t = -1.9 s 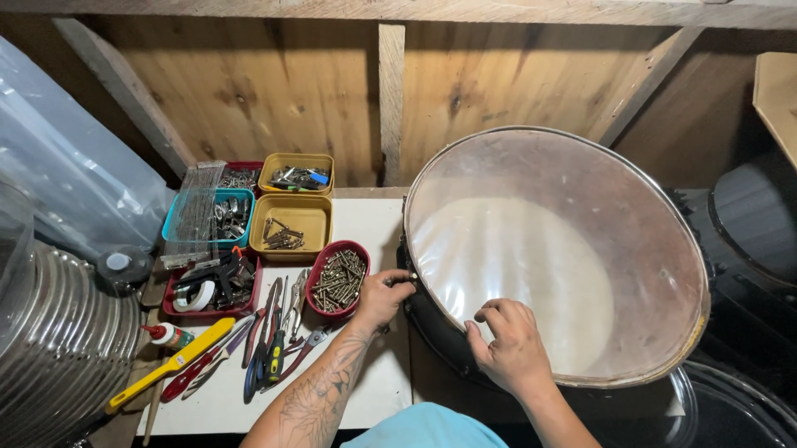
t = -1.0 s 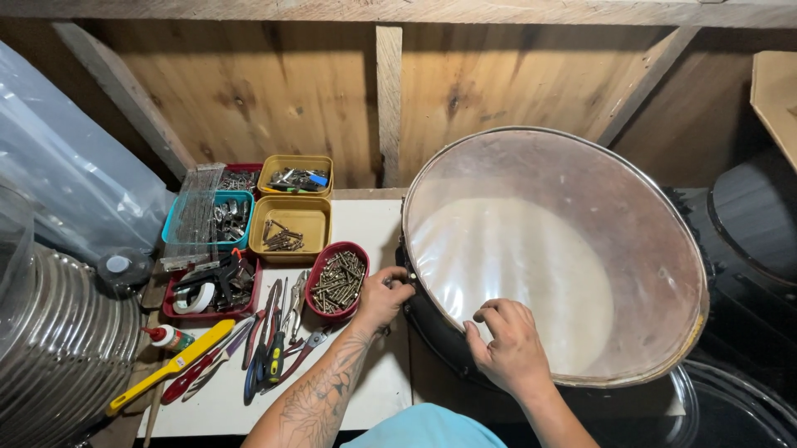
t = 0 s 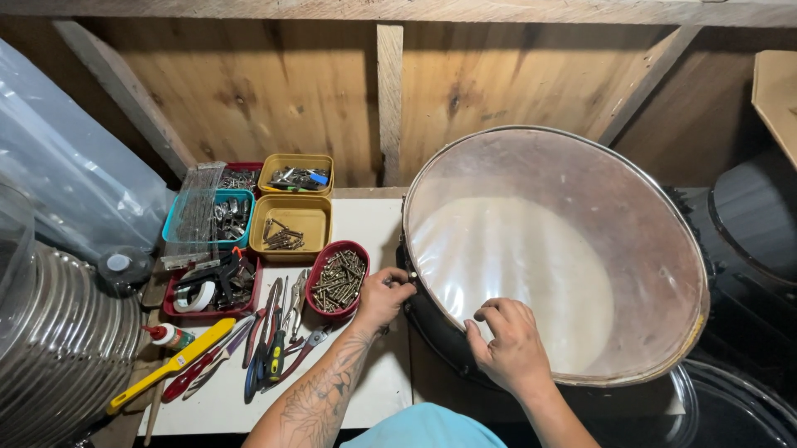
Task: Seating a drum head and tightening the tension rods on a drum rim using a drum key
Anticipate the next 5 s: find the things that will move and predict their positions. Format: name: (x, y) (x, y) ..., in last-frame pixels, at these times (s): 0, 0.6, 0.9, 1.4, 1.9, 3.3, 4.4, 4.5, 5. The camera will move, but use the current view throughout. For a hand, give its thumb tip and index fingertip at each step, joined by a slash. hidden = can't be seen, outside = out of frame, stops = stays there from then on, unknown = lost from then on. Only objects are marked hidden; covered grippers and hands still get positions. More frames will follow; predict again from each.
left hand: (413, 288)/(409, 281) (411, 289)/(406, 281) (412, 278)/(413, 269) (414, 279)/(411, 275) (410, 283)/(411, 273) (411, 280)/(406, 274) (405, 286)/(403, 273) (408, 284)/(404, 273) (408, 269)/(408, 267)
right hand: (469, 324)/(478, 319) (469, 324)/(478, 320) (469, 324)/(478, 320) (469, 325)/(478, 320) (532, 310)/(534, 314) (606, 318)/(605, 321) (602, 318)/(604, 321) stops

